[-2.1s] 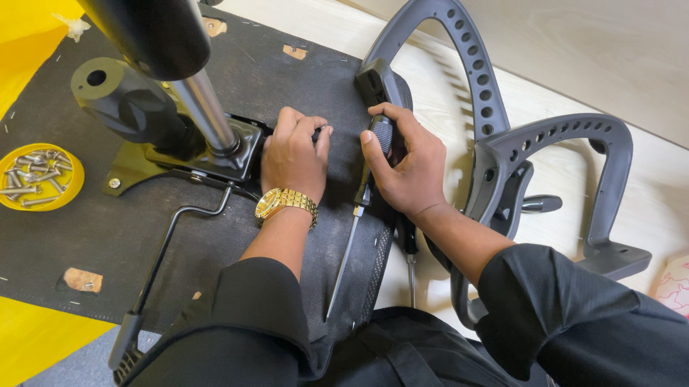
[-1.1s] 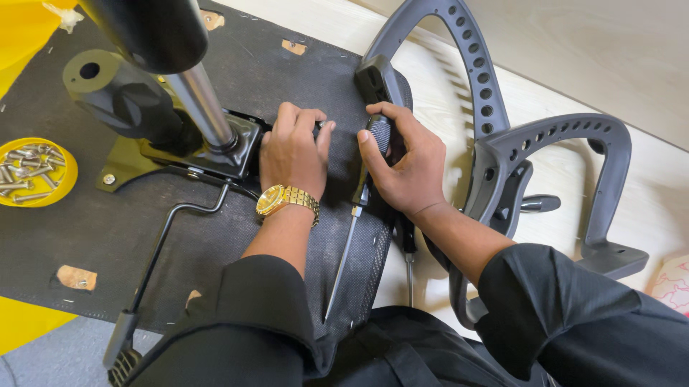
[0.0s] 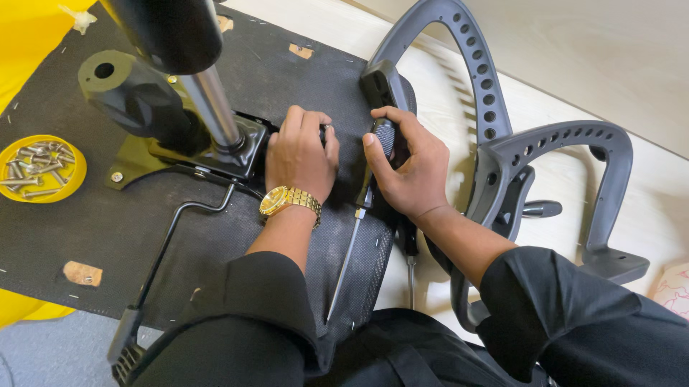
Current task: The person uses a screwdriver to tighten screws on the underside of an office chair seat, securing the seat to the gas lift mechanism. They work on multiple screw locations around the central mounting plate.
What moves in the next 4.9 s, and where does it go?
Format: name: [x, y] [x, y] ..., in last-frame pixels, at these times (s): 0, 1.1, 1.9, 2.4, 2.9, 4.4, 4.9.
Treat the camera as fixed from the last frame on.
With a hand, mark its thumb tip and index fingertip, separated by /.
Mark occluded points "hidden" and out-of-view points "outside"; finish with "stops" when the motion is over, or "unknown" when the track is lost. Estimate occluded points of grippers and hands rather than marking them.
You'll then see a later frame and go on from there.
left hand: [333, 131]/[324, 123] [327, 160]/[308, 119] [330, 148]/[314, 129] [326, 136]/[308, 134] [338, 124]/[295, 118] [321, 134]/[312, 128] [319, 131]/[317, 133]
right hand: [367, 137]/[377, 113] [380, 147]/[380, 120] [385, 151]/[383, 123] [388, 152]/[386, 122] [387, 149]/[386, 121] [387, 151]/[383, 125] [385, 154]/[381, 128]

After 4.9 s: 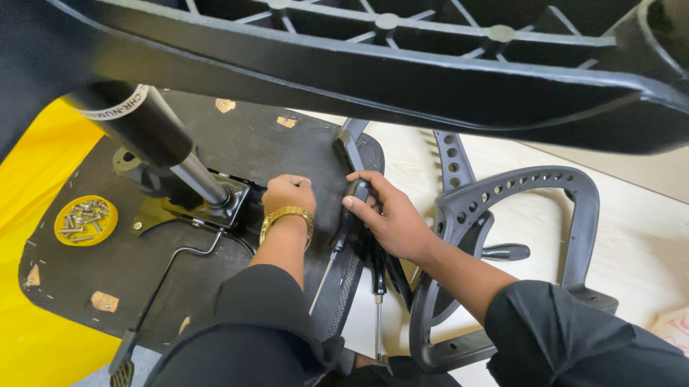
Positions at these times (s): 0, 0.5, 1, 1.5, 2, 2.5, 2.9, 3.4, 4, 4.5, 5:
left hand: [307, 181]/[306, 182] [311, 185]/[299, 182] [317, 185]/[297, 183] [311, 186]/[301, 184] [321, 194]/[304, 179] [306, 181]/[299, 180] [314, 189]/[297, 179] [305, 193]/[303, 178] [317, 188]/[303, 172] [303, 186]/[301, 180] [305, 188]/[300, 174]

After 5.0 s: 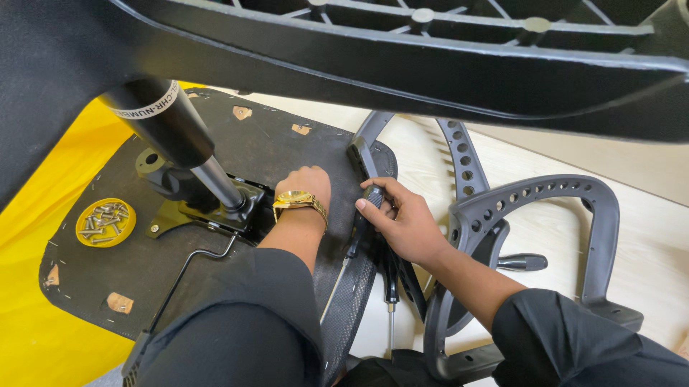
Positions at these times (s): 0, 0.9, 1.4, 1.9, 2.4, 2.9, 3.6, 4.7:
left hand: [316, 195]/[311, 181] [319, 203]/[311, 183] [321, 189]/[311, 185] [316, 188]/[316, 185] [321, 191]/[321, 182] [329, 200]/[329, 188] stops

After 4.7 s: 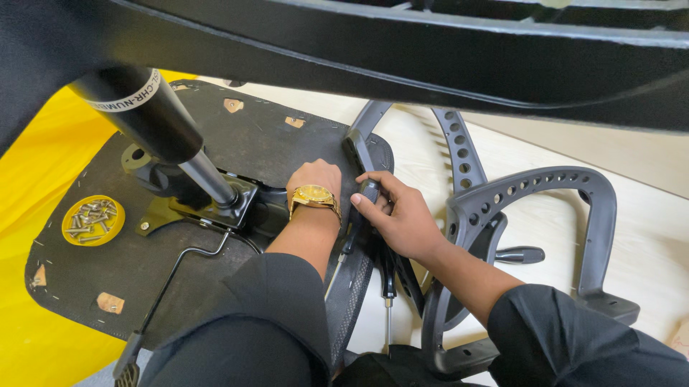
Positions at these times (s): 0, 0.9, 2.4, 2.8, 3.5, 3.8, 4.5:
left hand: [323, 196]/[322, 185] [320, 195]/[320, 190] [318, 190]/[312, 176] [323, 196]/[315, 176] [318, 191]/[317, 184] stops

